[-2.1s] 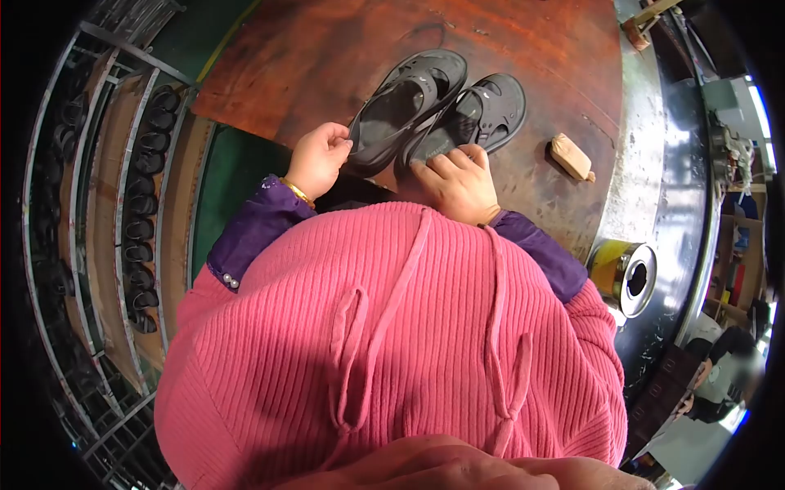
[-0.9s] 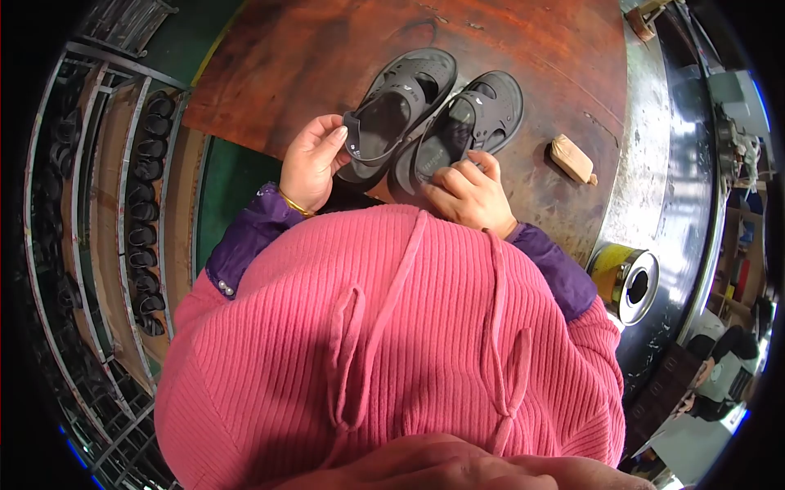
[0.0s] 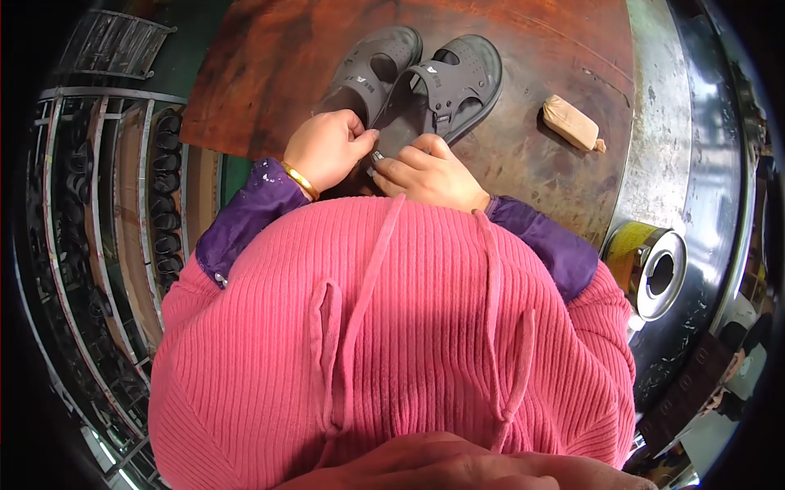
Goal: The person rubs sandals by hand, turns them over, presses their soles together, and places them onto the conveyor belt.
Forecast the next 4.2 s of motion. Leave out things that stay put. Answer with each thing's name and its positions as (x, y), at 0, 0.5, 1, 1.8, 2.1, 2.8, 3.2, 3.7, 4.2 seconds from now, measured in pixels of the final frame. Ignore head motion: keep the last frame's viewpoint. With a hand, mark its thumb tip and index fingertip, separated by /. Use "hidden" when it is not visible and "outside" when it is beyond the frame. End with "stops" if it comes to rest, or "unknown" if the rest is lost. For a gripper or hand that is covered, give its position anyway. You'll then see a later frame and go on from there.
dark gray sandal: (368, 76) (368, 76) (356, 94) (356, 74) (365, 55) (265, 97) (247, 104) (193, 129) (170, 143)
dark gray sandal: (439, 104) (437, 102) (420, 106) (434, 92) (429, 93) (182, 109) (179, 117) (224, 91) (208, 111)
left hand: (377, 134)/(356, 139) (359, 136)/(351, 137) (333, 177)/(308, 126) (394, 144)/(364, 91) (384, 82)/(388, 61) (184, 123)/(191, 91) (184, 136)/(189, 103) (215, 132)/(221, 104) (196, 138)/(195, 136)
right hand: (396, 193)/(388, 179) (399, 195)/(387, 181) (421, 120)/(422, 92) (444, 139)/(475, 85) (508, 146)/(526, 125) (482, 147)/(489, 134) (481, 148)/(485, 134) (484, 161)/(489, 150) (468, 142)/(474, 131)

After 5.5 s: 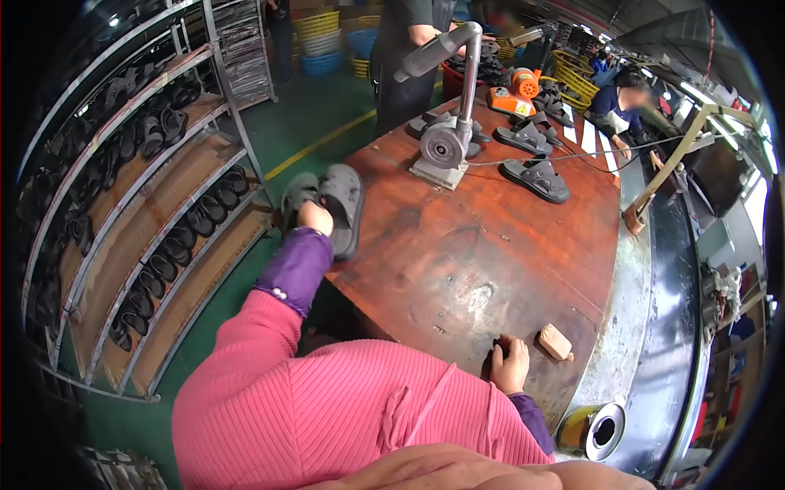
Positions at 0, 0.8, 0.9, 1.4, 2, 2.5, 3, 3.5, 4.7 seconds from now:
dark gray sandal: (298, 200) (307, 212) (307, 210) (306, 209) (306, 213) (307, 214) (307, 215) (304, 209) hidden
dark gray sandal: (340, 208) (351, 220) (350, 217) (350, 218) (349, 217) (350, 216) (350, 217) (347, 212) hidden
left hand: (316, 204)/(311, 201) (328, 222)/(322, 218) (329, 220)/(322, 215) (342, 226)/(322, 216) (346, 232)/(319, 224) (347, 232)/(318, 216) stops

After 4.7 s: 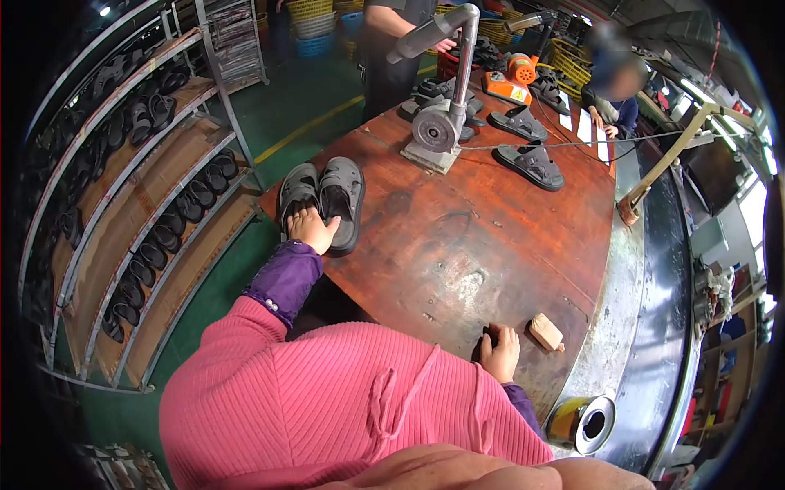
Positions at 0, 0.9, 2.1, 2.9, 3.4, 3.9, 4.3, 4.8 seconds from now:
dark gray sandal: hidden (302, 189) (298, 180) (301, 175) (309, 169) (318, 180) (300, 185) (293, 188)
dark gray sandal: hidden (341, 202) (334, 202) (322, 196) (326, 194) (343, 201) (347, 199) (338, 201)
tan wrapped block: (546, 332) (546, 332) (546, 332) (546, 332) (540, 334) (571, 378) (560, 372) (560, 372)

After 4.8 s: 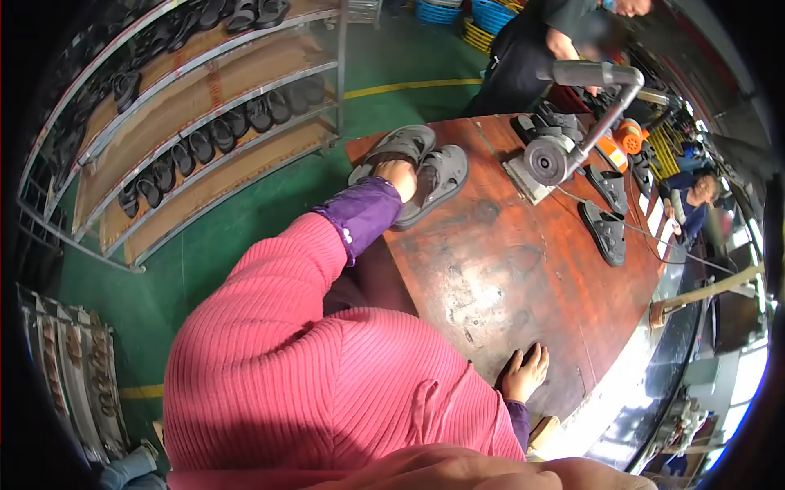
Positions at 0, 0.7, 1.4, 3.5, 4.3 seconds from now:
left hand: (410, 171)/(406, 172) (409, 165)/(397, 161) (450, 268)/(455, 262) (410, 208)/(413, 202) (417, 188)/(418, 186)

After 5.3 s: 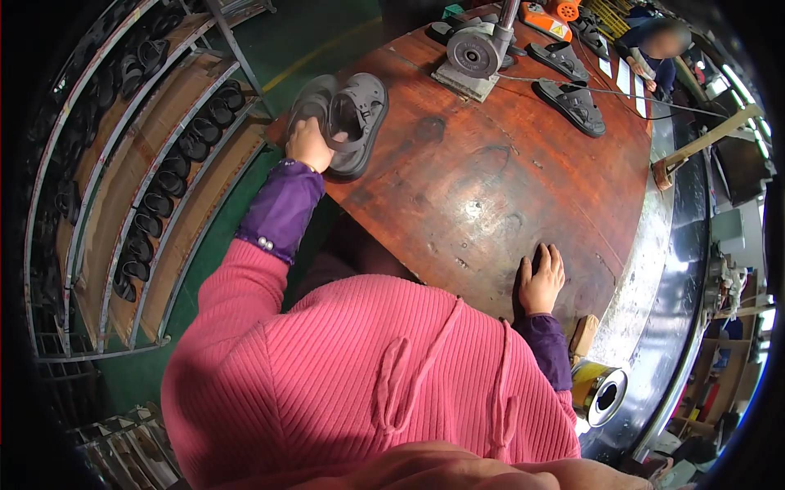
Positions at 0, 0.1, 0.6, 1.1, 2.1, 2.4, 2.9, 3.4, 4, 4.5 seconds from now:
dark gray sandal: (312, 108) (310, 105) (308, 77) (337, 40) (351, 22) (356, 19) (358, 14) (309, 46) (334, 112) (339, 129)
dark gray sandal: (356, 124) (354, 123) (346, 79) (374, 47) (390, 25) (396, 23) (400, 18) (345, 50) (280, 93) (296, 96)
left hand: (338, 137)/(315, 124) (339, 125)/(318, 126) (329, 78)/(325, 90) (355, 40)/(347, 52) (372, 19)/(368, 27) (378, 15)/(375, 23) (381, 10)/(378, 15) (336, 40)/(340, 35) (290, 96)/(300, 81) (298, 112)/(306, 90)

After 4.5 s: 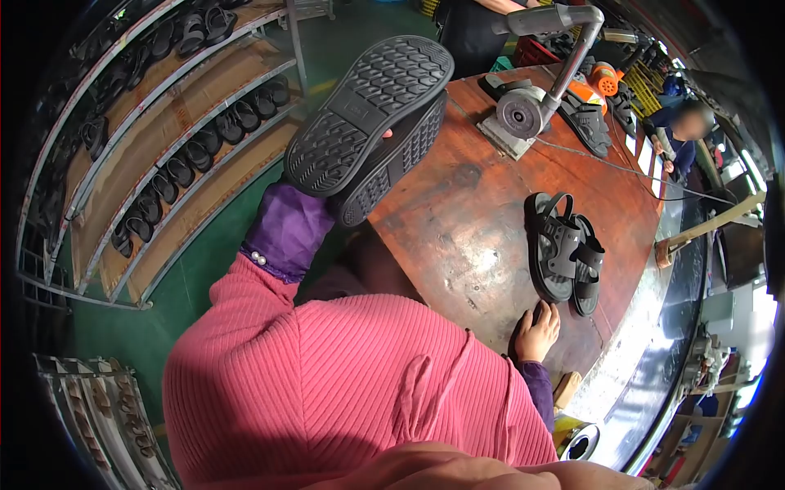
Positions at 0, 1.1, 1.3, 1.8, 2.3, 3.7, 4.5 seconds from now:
dark gray sandal: (399, 159) (398, 138) (403, 138) (399, 153) stops
dark gray sandal: (365, 116) (395, 178) (399, 177) (430, 187) stops
dark gray sandal: (553, 246) (544, 249) (541, 258) (543, 262) (532, 271) (542, 271) (568, 280)
dark gray sandal: (586, 265) (594, 282) (593, 289) (547, 309) (549, 315) (547, 321) (568, 251)
left hand: (371, 133)/(383, 115) (374, 174)/(368, 152) (367, 182)/(364, 158) (445, 223)/(446, 219) (495, 262)/(494, 269) (535, 299)/(537, 281) (556, 259)/(562, 256)
right hand: (530, 313)/(545, 302) (573, 237)/(572, 240) (570, 245)/(567, 245) (526, 284)/(523, 281) (516, 305)/(513, 292) (524, 349)/(538, 340) (533, 351)/(540, 344)

